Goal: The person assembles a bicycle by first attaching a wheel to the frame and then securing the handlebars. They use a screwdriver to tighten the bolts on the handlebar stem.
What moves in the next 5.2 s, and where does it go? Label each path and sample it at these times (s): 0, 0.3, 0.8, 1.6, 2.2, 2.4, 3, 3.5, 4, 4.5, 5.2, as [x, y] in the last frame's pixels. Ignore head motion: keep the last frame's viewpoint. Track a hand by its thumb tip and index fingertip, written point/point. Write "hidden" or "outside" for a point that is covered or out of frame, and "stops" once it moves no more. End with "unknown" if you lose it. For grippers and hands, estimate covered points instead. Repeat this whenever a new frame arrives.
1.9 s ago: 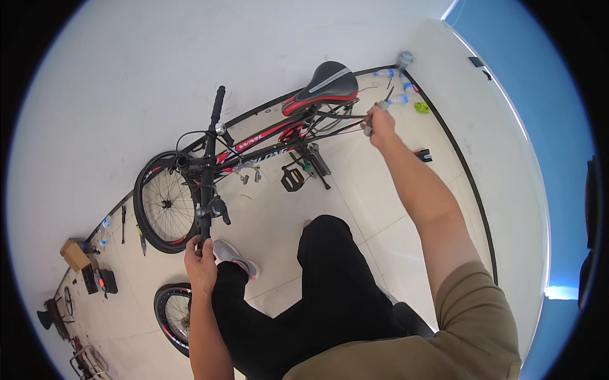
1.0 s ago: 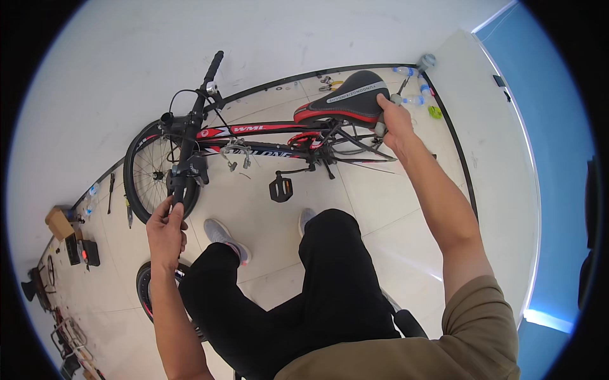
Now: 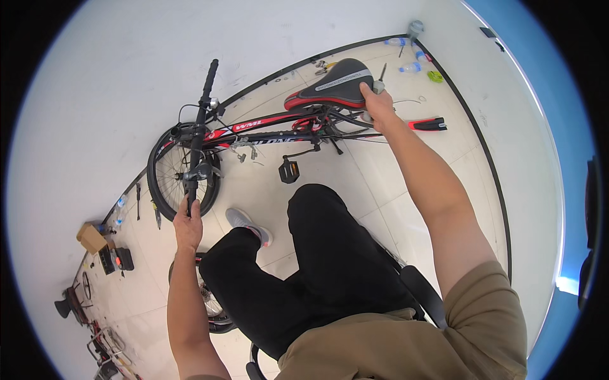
gray-handled screwdriver: [377, 91] [381, 95] [402, 159] [396, 171] [390, 175] [396, 176] [388, 194] [427, 204] [445, 190] [428, 184] [426, 191]
left hand: [197, 201]/[191, 196] [198, 202]/[191, 196] [206, 197]/[197, 190] [201, 191]/[197, 185] [201, 193]/[200, 188] [200, 193]/[199, 189] [200, 197]/[196, 192] [196, 205]/[192, 200] [205, 196]/[201, 188] [204, 192]/[196, 182] [208, 193]/[198, 180]
right hand: [361, 83]/[365, 88] [365, 87]/[368, 92] [395, 141]/[388, 150] [391, 193]/[395, 174] [391, 198]/[397, 179] [395, 198]/[402, 180] [389, 214]/[396, 192] [422, 220]/[430, 205] [440, 203]/[447, 195] [428, 198]/[433, 187] [428, 202]/[428, 194]

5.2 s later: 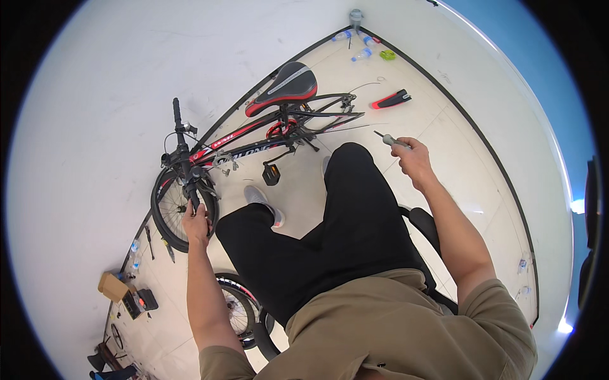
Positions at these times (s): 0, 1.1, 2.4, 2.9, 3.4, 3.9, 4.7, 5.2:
gray-handled screwdriver: [390, 141] [390, 138] [390, 139] [392, 145] [394, 152] [397, 166] [399, 174] [398, 174]
left hand: [202, 205]/[193, 198] [197, 209]/[199, 209] [199, 206]/[198, 207] [195, 201]/[194, 202] [196, 196]/[198, 196] [195, 184]/[200, 187] [189, 181]/[194, 183] [188, 180]/[194, 188]
right hand: [395, 148]/[395, 144] [395, 147]/[395, 142] [398, 143]/[397, 140] [399, 150]/[399, 146] [402, 158]/[401, 154] [404, 171]/[403, 167] [406, 181]/[405, 176] [404, 181]/[404, 175]

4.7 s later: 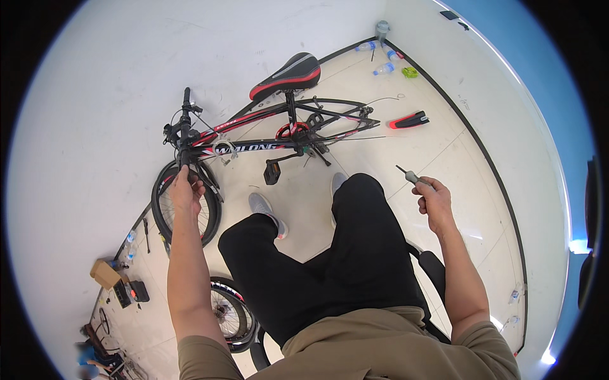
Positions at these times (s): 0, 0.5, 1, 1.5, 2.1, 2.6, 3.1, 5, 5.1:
gray-handled screwdriver: [412, 178] [409, 178] [406, 180] [400, 182] [404, 177] [309, 164] [281, 193] [315, 138] [315, 139]
left hand: [183, 165]/[189, 170] [184, 165]/[189, 175] [186, 163]/[189, 168] [188, 164]/[193, 166] [187, 200]/[194, 198] [280, 190]/[283, 193] [277, 193]/[281, 194] [323, 182]/[322, 169] [323, 182]/[322, 168]
right hand: [419, 184]/[418, 180] [417, 185]/[417, 180] [418, 183]/[418, 180] [418, 183]/[418, 180] [422, 180]/[422, 176] [342, 178]/[343, 164] [290, 217]/[292, 206] [339, 158]/[338, 150] [339, 158]/[338, 151]

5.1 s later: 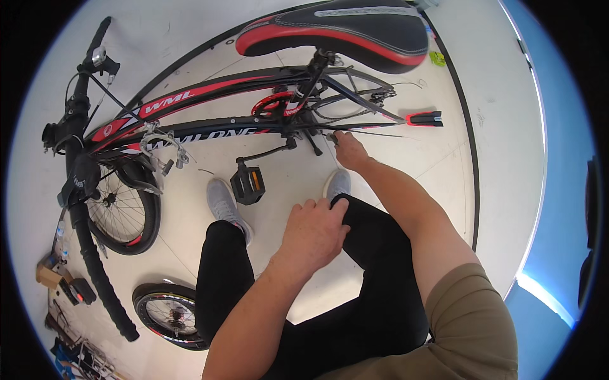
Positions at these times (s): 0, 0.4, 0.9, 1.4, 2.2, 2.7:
gray-handled screwdriver: [332, 138] [329, 141] [307, 183] [282, 175] [249, 151] [249, 151]
adjustable wrench: hidden [329, 138] [307, 160] [307, 160] [305, 189] [300, 162]
left hand: [341, 229]/[342, 205] [350, 229]/[349, 202] [350, 227]/[349, 201] [341, 224]/[337, 202] [340, 239]/[338, 206] [303, 170]/[297, 155]
right hand: [337, 147]/[337, 135] [335, 152]/[336, 141] [316, 196]/[312, 181] [291, 186]/[294, 178] [298, 185]/[301, 186] [295, 157]/[297, 170]

